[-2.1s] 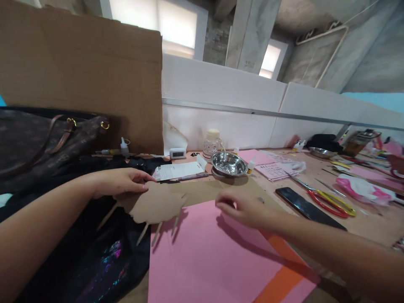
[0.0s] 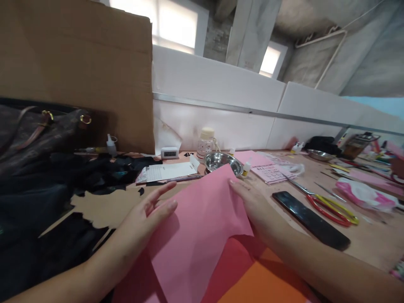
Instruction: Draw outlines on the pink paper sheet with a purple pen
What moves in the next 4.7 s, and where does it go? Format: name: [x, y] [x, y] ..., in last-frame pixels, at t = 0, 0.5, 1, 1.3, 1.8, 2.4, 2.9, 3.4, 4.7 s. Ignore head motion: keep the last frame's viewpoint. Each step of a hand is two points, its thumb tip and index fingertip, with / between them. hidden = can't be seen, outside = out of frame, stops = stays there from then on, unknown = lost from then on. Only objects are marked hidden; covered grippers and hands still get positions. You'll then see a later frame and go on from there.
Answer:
pink paper sheet: [199, 231] [196, 223] [197, 234] [194, 236] [198, 231] [198, 228] [195, 236] [192, 233] [193, 241]
left hand: [177, 191]/[173, 184] [184, 203]/[177, 220] [172, 204]/[188, 199] [206, 244]/[210, 224] [203, 246]/[214, 227] [196, 232]/[211, 225] [191, 221]/[205, 215] [186, 214]/[201, 226] [192, 223]/[207, 225]
right hand: [230, 180]/[216, 179] [229, 203]/[211, 181] [216, 199]/[198, 196] [203, 224]/[192, 205] [183, 268]/[180, 227] [187, 246]/[183, 228] [185, 248]/[182, 233] [210, 230]/[188, 218] [206, 222]/[192, 214]

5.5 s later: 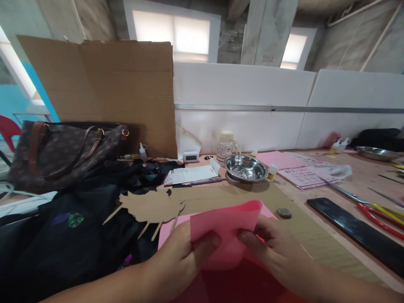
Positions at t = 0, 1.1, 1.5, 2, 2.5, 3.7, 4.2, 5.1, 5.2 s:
left hand: [224, 230]/[239, 219] [222, 231]/[236, 234] [221, 229]/[231, 239] [218, 227]/[232, 237] [219, 229]/[233, 235] [220, 228]/[234, 236] [217, 217]/[227, 231] [213, 215]/[220, 234] [213, 214]/[221, 232]
right hand: [232, 224]/[217, 228] [223, 236]/[216, 224] [223, 235]/[216, 223] [223, 230]/[215, 225] [222, 232]/[214, 224] [221, 232]/[215, 227] [221, 229]/[215, 224] [220, 233]/[214, 227] [220, 234]/[215, 227]

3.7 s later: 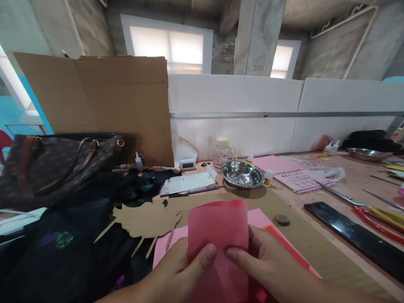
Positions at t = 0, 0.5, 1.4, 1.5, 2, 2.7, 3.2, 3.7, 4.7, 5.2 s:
pink paper sheet: [218, 247] [218, 249] [217, 254] [217, 254] [217, 255] [217, 255] [221, 260] [226, 266] [212, 258] [205, 246]
left hand: [216, 242]/[232, 249] [212, 231]/[224, 244] [208, 229]/[217, 247] [209, 228]/[218, 245] [209, 230]/[224, 234] [209, 227]/[206, 258] [209, 231]/[207, 262] [218, 237]/[213, 267] [204, 218]/[192, 249] [197, 210]/[186, 238]
right hand: [217, 247]/[211, 240] [217, 244]/[212, 237] [216, 247]/[211, 239] [217, 249]/[212, 240] [218, 250]/[212, 241] [222, 242]/[215, 244] [227, 227]/[227, 243] [239, 206]/[247, 234] [222, 250]/[219, 250] [219, 260]/[212, 248]

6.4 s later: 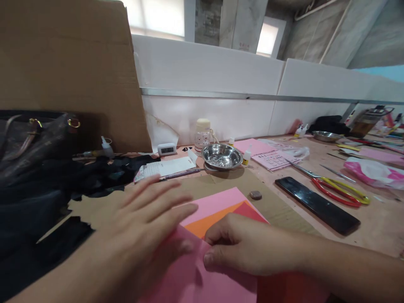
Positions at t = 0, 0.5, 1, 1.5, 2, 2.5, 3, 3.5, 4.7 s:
pink paper sheet: [199, 274] [193, 281] [188, 270] [192, 262] [189, 274] [185, 284] [185, 261] [194, 257] [202, 275]
purple pen: [180, 173] [180, 173] [180, 173] [180, 173] [180, 173] [180, 173] [180, 173] [180, 173] [251, 243]
red paper sheet: [249, 215] [249, 215] [249, 215] [249, 215] [249, 215] [234, 238] [232, 224] [235, 234] [235, 234]
orange paper sheet: [205, 224] [205, 224] [205, 224] [205, 224] [205, 224] [196, 232] [195, 218] [252, 272] [252, 272]
left hand: [186, 229]/[194, 206] [189, 232]/[187, 251] [172, 210]/[168, 227] [178, 208]/[179, 215] unknown
right hand: [202, 262]/[220, 269] [201, 254]/[215, 271] [205, 235]/[213, 250] [202, 235]/[210, 247] [215, 184]/[215, 193] outside/[190, 267] outside/[188, 285] [204, 186]/[192, 186] [224, 255]/[212, 239]

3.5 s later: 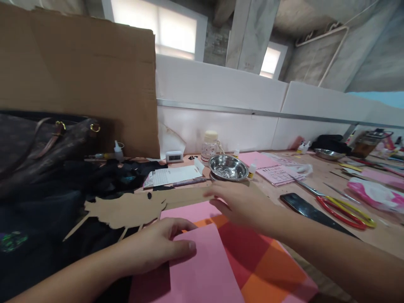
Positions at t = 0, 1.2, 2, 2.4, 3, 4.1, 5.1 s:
pink paper sheet: [202, 269] [210, 289] [206, 274] [206, 279] [192, 291] [204, 284] [199, 286]
purple pen: [191, 182] [267, 257] [245, 265] [241, 244] [236, 228] [244, 205] [242, 208]
red paper sheet: [243, 248] [243, 248] [243, 248] [243, 248] [243, 248] [248, 237] [239, 235]
orange paper sheet: [271, 274] [271, 274] [271, 274] [271, 274] [271, 274] [250, 268] [253, 279]
left hand: [194, 248]/[196, 234] [192, 249]/[197, 226] [198, 249]/[202, 229] [195, 249]/[201, 228] [179, 260]/[200, 243] [183, 255]/[199, 242] [190, 249]/[199, 241]
right hand: [214, 197]/[202, 196] [237, 267]/[223, 251] [234, 293]/[224, 261] [228, 258]/[226, 241] [222, 262]/[215, 220] [245, 213]/[241, 212] [241, 208]/[241, 208]

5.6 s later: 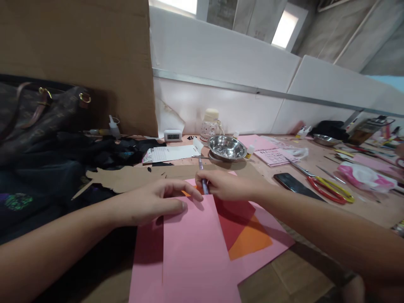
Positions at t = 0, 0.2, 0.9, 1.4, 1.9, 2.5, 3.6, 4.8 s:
pink paper sheet: [196, 251] [186, 250] [178, 254] [179, 249] [184, 231] [202, 221] [210, 222] [208, 235]
purple pen: [203, 177] [228, 189] [234, 232] [236, 202] [247, 226] [225, 216] [238, 217] [257, 211]
red paper sheet: [230, 219] [224, 225] [220, 227] [222, 222] [223, 223] [189, 235] [189, 235] hidden
orange paper sheet: [247, 240] [246, 242] [210, 199] [233, 245] [211, 193] [228, 187] stops
left hand: [190, 213]/[201, 208] [182, 206]/[191, 204] [172, 222]/[185, 223] [170, 223]/[185, 223] [168, 219]/[187, 220] [202, 190]/[190, 178] [215, 219]/[207, 196] [208, 263]/[220, 239]
right hand: [211, 189]/[202, 190] [221, 206]/[211, 191] [230, 247]/[231, 232] [225, 239]/[223, 202] [241, 268]/[232, 239] [196, 249]/[200, 209] [205, 211]/[201, 208] [244, 202]/[256, 216]

